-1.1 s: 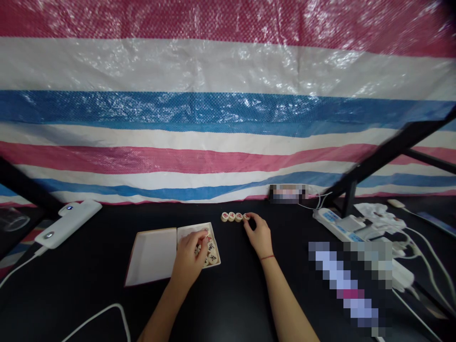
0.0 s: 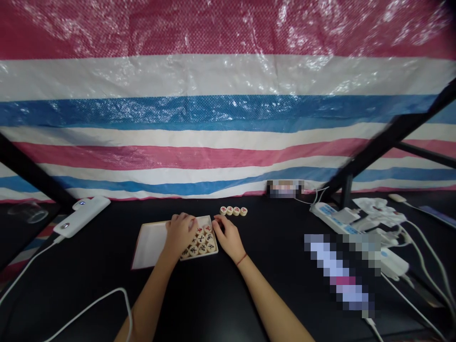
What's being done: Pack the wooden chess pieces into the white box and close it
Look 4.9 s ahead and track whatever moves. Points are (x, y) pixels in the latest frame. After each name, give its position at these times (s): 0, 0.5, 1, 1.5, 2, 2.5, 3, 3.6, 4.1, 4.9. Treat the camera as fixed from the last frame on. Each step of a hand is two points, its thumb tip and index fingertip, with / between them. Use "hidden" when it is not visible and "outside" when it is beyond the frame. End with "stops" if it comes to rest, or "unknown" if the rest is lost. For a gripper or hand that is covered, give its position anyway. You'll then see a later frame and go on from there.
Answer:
round wooden chess piece, red character: hidden hidden hidden hidden hidden hidden (213, 223) (222, 218) hidden hidden
round wooden chess piece, red character: hidden hidden hidden hidden hidden hidden (192, 225) (205, 227) (225, 219) (225, 217)
left hand: (195, 221)/(195, 222) (184, 228)/(184, 232) (183, 233)/(187, 233) (183, 232)/(186, 232) (183, 232)/(187, 234) (182, 230)/(184, 227) (196, 224)/(193, 222) (204, 236)/(211, 231) (197, 230)/(200, 222) (192, 228)/(195, 218)
right hand: (215, 222)/(212, 218) (213, 222)/(211, 219) (214, 222)/(211, 219) (214, 226)/(215, 237) (214, 230)/(216, 240) (214, 229)/(215, 240) (212, 227)/(210, 221) (203, 230)/(202, 226) (224, 220)/(224, 221) (225, 220)/(225, 219)

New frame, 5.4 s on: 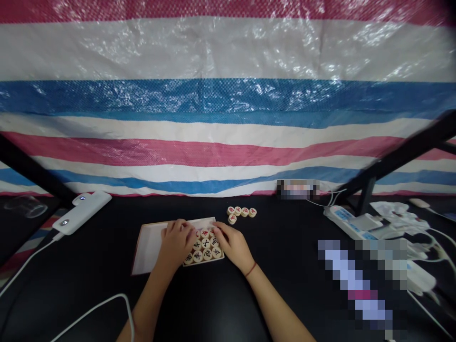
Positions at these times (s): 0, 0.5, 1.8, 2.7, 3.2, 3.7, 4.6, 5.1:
round wooden chess piece, red character: hidden hidden (213, 232) (239, 223) hidden hidden hidden hidden
round wooden chess piece, red character: hidden hidden (205, 230) (206, 232) (242, 217) stops
left hand: (192, 231)/(193, 231) (197, 237)/(198, 235) (210, 232)/(210, 225) (208, 237)/(208, 225) (216, 266)/(214, 227) (207, 265)/(204, 226) (208, 255)/(206, 222) (207, 231)/(205, 234)
right hand: (217, 229)/(212, 226) (215, 230)/(211, 228) (213, 237)/(211, 229) (232, 225)/(234, 223) (242, 221)/(241, 216) (243, 224)/(242, 218) (240, 220)/(239, 216) (217, 228)/(211, 227)

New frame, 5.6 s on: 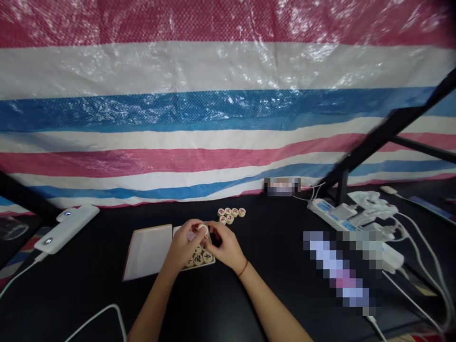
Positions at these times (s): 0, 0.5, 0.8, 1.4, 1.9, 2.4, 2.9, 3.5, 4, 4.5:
round wooden chess piece, red character: (204, 229) (240, 221) (237, 221) hidden hidden hidden hidden hidden hidden hidden
round wooden chess piece, red character: (200, 231) (196, 228) (194, 227) (238, 219) stops
round wooden chess piece, red character: hidden hidden hidden hidden hidden hidden hidden (205, 234) (208, 235) (250, 216)
left hand: (203, 229)/(203, 225) (187, 225)/(185, 219) (198, 232)/(196, 222) (205, 237)/(207, 230) (203, 238)/(208, 235) (199, 236)/(201, 230) (205, 238)/(205, 239) (203, 233)/(208, 228) (209, 239)/(212, 228) (202, 237)/(206, 228)
right hand: (206, 238)/(205, 226) (240, 224)/(240, 221) (233, 222)/(236, 219) (238, 220)/(238, 214) (238, 224)/(237, 221) (226, 226)/(222, 223) (213, 235)/(207, 234) (211, 236)/(205, 230) (207, 239)/(205, 230) (249, 218)/(250, 210)

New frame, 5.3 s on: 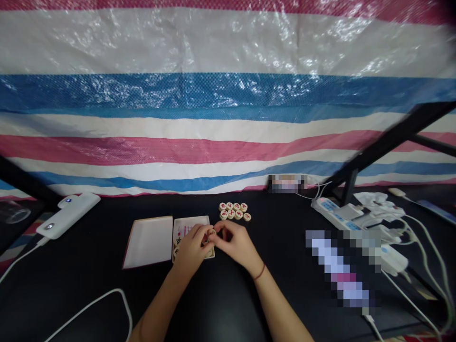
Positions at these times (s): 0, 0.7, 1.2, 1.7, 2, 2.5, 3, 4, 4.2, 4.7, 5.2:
white chess box: (193, 238) (193, 238) (193, 238) (193, 239) (197, 237) (202, 236) stops
round wooden chess piece, red character: (212, 233) (248, 215) stops
round wooden chess piece, black character: hidden hidden hidden hidden hidden hidden (192, 231) (224, 227) hidden hidden hidden
round wooden chess piece, black character: hidden hidden hidden hidden hidden hidden hidden (205, 235) (212, 233) (227, 226) (226, 224)
left hand: (212, 237)/(214, 231) (211, 234)/(209, 223) (208, 233)/(209, 223) (183, 227)/(185, 230) (182, 233)/(183, 238) (187, 238)/(191, 238) (191, 231)/(192, 226) (204, 238)/(205, 230) (206, 240)/(209, 233) (203, 237)/(205, 228) (200, 234)/(202, 227)
right hand: (214, 234)/(215, 230) (248, 215)/(247, 211) (247, 218)/(247, 212) (212, 225)/(206, 227) (212, 222)/(211, 232) (216, 222)/(214, 231) (205, 234)/(206, 220) (213, 232)/(214, 223) (210, 236)/(209, 228) (228, 230)/(223, 223) (228, 228)/(226, 224)

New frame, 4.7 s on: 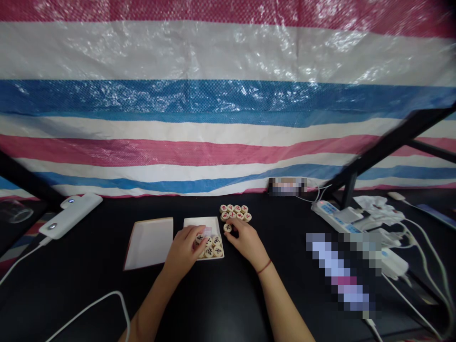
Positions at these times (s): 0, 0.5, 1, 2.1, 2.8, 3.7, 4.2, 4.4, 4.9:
round wooden chess piece, black character: hidden hidden hidden (206, 234) (234, 227) hidden hidden hidden hidden
round wooden chess piece, black character: hidden hidden hidden (202, 234) (196, 227) (235, 227) stops
left hand: (204, 238)/(206, 229) (201, 236)/(203, 229) (198, 237)/(202, 234) (202, 235)/(202, 231) (198, 232)/(197, 221) (211, 258)/(214, 237) (211, 257)/(214, 237) (212, 259)/(214, 237) (206, 239)/(206, 241)
right hand: (229, 232)/(224, 224) (229, 230)/(227, 226) (216, 231)/(212, 229) (206, 243)/(205, 229) (237, 230)/(236, 232) (237, 231)/(234, 225) (234, 230)/(233, 222) (234, 228)/(235, 222) (215, 231)/(215, 243)

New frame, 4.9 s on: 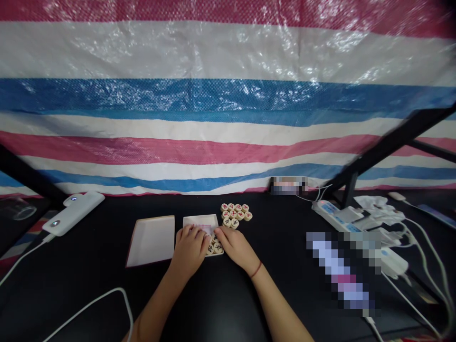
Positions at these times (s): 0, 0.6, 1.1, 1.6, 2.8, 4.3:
round wooden chess piece, black character: hidden (212, 234) (245, 225) hidden hidden hidden
round wooden chess piece, black character: hidden (208, 234) (196, 225) (211, 233) (242, 223) hidden
left hand: (207, 237)/(207, 239) (209, 232)/(209, 232) (201, 227)/(198, 221) (211, 237)/(212, 230) (209, 237)/(211, 228) (211, 228)/(212, 226)
right hand: (216, 229)/(216, 241) (211, 240)/(208, 232) (247, 230)/(246, 227) (227, 231)/(228, 231) (242, 228)/(245, 227) (223, 232)/(220, 224)

